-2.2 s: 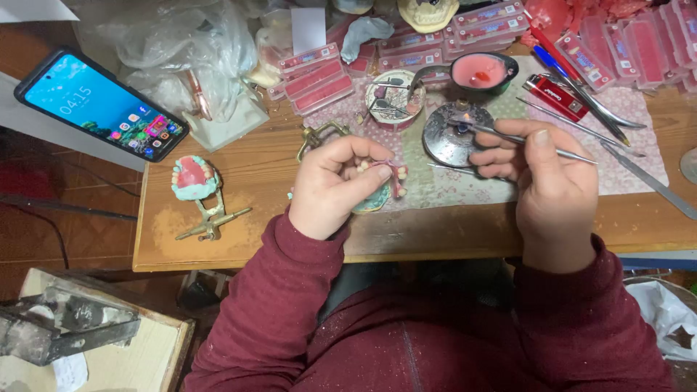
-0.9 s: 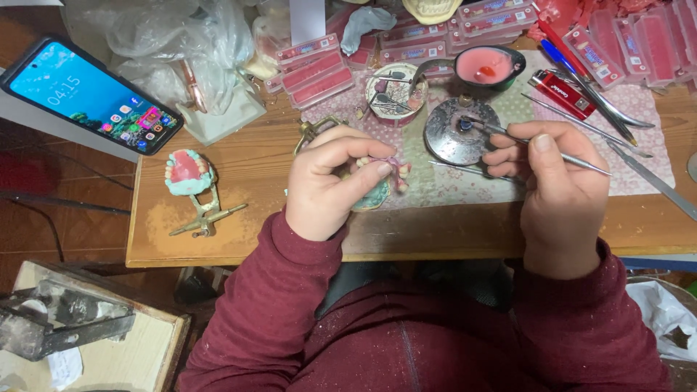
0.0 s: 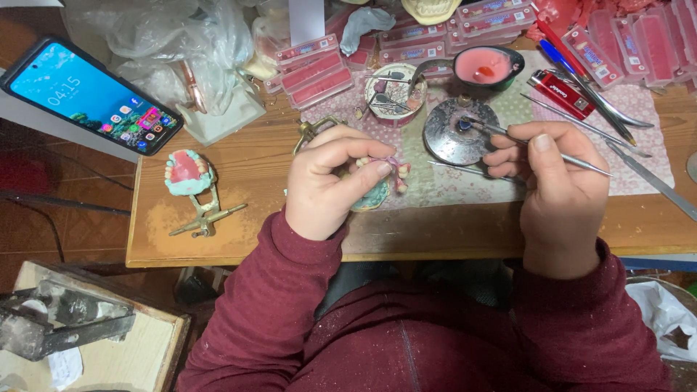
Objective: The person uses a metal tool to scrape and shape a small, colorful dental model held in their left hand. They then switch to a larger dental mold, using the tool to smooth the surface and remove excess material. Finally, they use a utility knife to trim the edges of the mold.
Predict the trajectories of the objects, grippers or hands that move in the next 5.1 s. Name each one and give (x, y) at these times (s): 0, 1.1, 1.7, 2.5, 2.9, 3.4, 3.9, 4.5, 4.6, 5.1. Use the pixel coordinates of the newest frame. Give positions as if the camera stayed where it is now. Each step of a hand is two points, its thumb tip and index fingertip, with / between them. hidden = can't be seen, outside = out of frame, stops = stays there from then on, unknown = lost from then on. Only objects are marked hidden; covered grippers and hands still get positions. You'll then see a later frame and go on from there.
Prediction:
metal wax spatula: (536, 147) (500, 197) (483, 197) (484, 198) (486, 198) (486, 199) (482, 200) (484, 198) (485, 200) (565, 98)
left hand: (387, 170)/(387, 151) (383, 168)/(384, 150) (386, 171)/(386, 155) (386, 172)/(386, 155) (386, 172)/(386, 155) (386, 171)/(385, 154) (387, 171)/(387, 154) (382, 169)/(381, 152) (380, 165)/(378, 150) (376, 160)/(373, 147)
right hand: (542, 136)/(521, 130) (518, 195)/(485, 193) (493, 196)/(462, 195) (493, 197)/(462, 192) (494, 196)/(465, 197) (499, 198)/(465, 195) (494, 200)/(459, 191) (495, 197)/(462, 190) (491, 198)/(463, 193) (565, 92)/(540, 79)

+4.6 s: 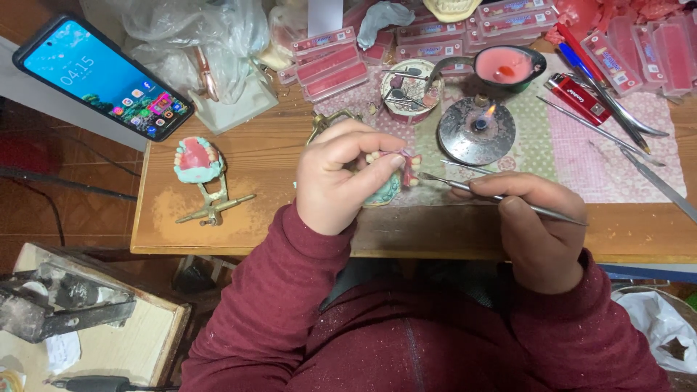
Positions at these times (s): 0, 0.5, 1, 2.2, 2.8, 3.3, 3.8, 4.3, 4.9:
metal wax spatula: (502, 199) (590, 100) (586, 109) (554, 150) (482, 206) (477, 212) (479, 216) (483, 216) (547, 146)
right hand: (508, 197)/(479, 191) (591, 94)/(566, 79) (585, 110)/(566, 87) (551, 143)/(534, 133) (472, 212)/(459, 195) (466, 218)/(453, 202) (469, 221)/(457, 208) (472, 219)/(461, 210) (550, 135)/(527, 124)

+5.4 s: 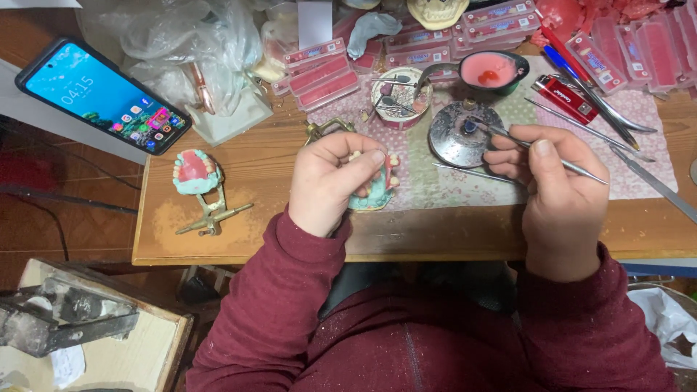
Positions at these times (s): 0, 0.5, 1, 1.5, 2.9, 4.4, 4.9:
metal wax spatula: (538, 151) (539, 151) (540, 152) (537, 152) (477, 211) stops
right hand: (542, 141)/(520, 133) (542, 142)/(520, 134) (543, 142)/(522, 135) (539, 144)/(520, 135) (480, 217)/(463, 202) (478, 222)/(460, 208) (481, 219)/(465, 209)

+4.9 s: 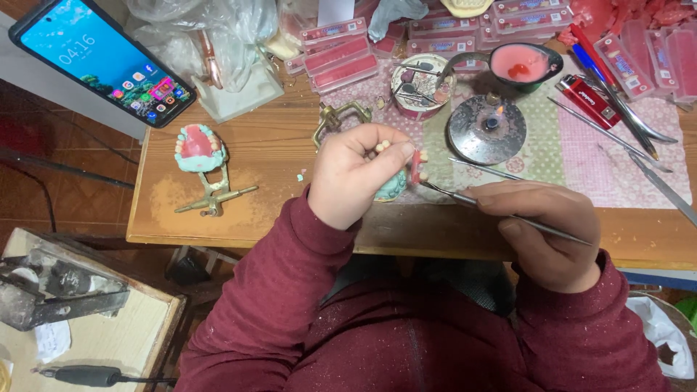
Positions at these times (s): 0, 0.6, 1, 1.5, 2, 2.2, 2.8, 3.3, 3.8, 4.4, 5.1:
metal wax spatula: (505, 213) (508, 216) (517, 200) (598, 106) (568, 142) (548, 168) (495, 215) (487, 216) (489, 216) (483, 216) (450, 224)
left hand: (406, 151)/(412, 150) (405, 151)/(411, 150) (403, 148)/(410, 147) (404, 146)/(408, 147) (404, 146)/(408, 145) (407, 145)/(401, 138) (409, 149)/(400, 148) (416, 151)/(402, 147) (416, 151)/(403, 150) (415, 152)/(403, 151) (410, 149)/(398, 148)
right hand: (504, 219)/(488, 207) (507, 223)/(490, 209) (515, 207)/(501, 193) (593, 103)/(575, 86) (571, 134)/(549, 123) (555, 158)/(523, 146) (493, 219)/(476, 201) (482, 219)/(466, 199) (486, 218)/(471, 200) (473, 219)/(462, 198) (440, 232)/(435, 208)

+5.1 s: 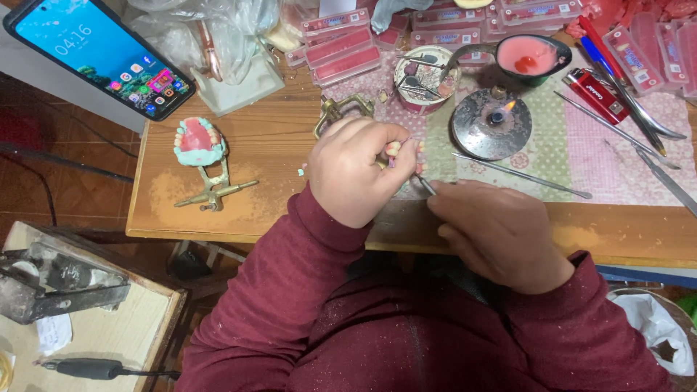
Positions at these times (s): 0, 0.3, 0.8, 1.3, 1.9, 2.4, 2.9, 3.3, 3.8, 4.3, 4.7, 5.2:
metal wax spatula: (452, 220) (447, 227) (443, 225) (449, 231) (458, 229) (583, 139) (618, 129) (565, 148) (566, 147) (570, 153) stops
small pink wax lower denture: (406, 154) (404, 152) (402, 152) (400, 150) (399, 150) (392, 146) (374, 130) (305, 169) (319, 201) (318, 198) (330, 190) (395, 180)
left hand: (412, 143)/(400, 142) (409, 139)/(397, 139) (409, 140)/(395, 137) (407, 140)/(394, 137) (405, 141)/(393, 138) (394, 133)/(389, 129) (373, 123)/(370, 113) (292, 157)/(297, 154) (310, 207)/(324, 203) (320, 225)/(315, 208) (333, 209)/(327, 190) (388, 198)/(392, 179)
right hand: (441, 228)/(437, 204) (432, 231)/(429, 211) (430, 230)/(424, 209) (435, 240)/(433, 219) (441, 238)/(440, 211) (593, 136)/(576, 124) (610, 179)/(624, 111) (570, 155)/(572, 147) (557, 155)/(567, 154) (447, 211)/(440, 205) (449, 197)/(444, 190) (435, 186)/(432, 170)

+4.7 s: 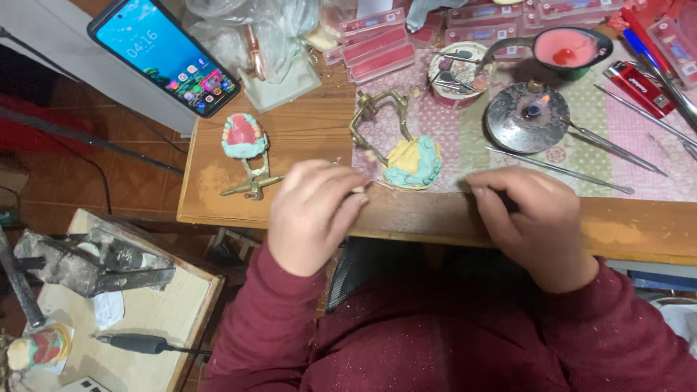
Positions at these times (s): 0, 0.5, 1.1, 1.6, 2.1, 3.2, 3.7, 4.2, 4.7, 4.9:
small pink wax lower denture: (363, 177) (425, 169) (425, 173) (423, 173) (423, 174) (407, 182) (412, 178) (280, 170) (272, 165) (272, 165)
yellow and teal dental cast on brass frame: (409, 159) (409, 159) (409, 159) (409, 159) (409, 159) (409, 159) (398, 165) (275, 154) (271, 150) (271, 150)
upper denture on teal cast with brass arm: (244, 140) (244, 140) (244, 140) (244, 140) (244, 140) (244, 140) (239, 144) (170, 196) (159, 241) (183, 238)
left hand: (365, 195)/(360, 176) (419, 187)/(423, 168) (417, 189)/(422, 170) (418, 189)/(421, 169) (417, 189)/(420, 170) (348, 207)/(327, 170) (253, 170)/(221, 130) (199, 214)/(167, 183) (194, 258)/(148, 227) (220, 258)/(168, 223)
right hand: (479, 187)/(475, 179) (465, 175)/(463, 159) (443, 188)/(434, 146) (445, 187)/(430, 145) (449, 181)/(433, 151) (412, 212)/(433, 123) (398, 200)/(418, 116) (267, 188)/(269, 115) (271, 228)/(291, 155) (318, 246)/(313, 192)

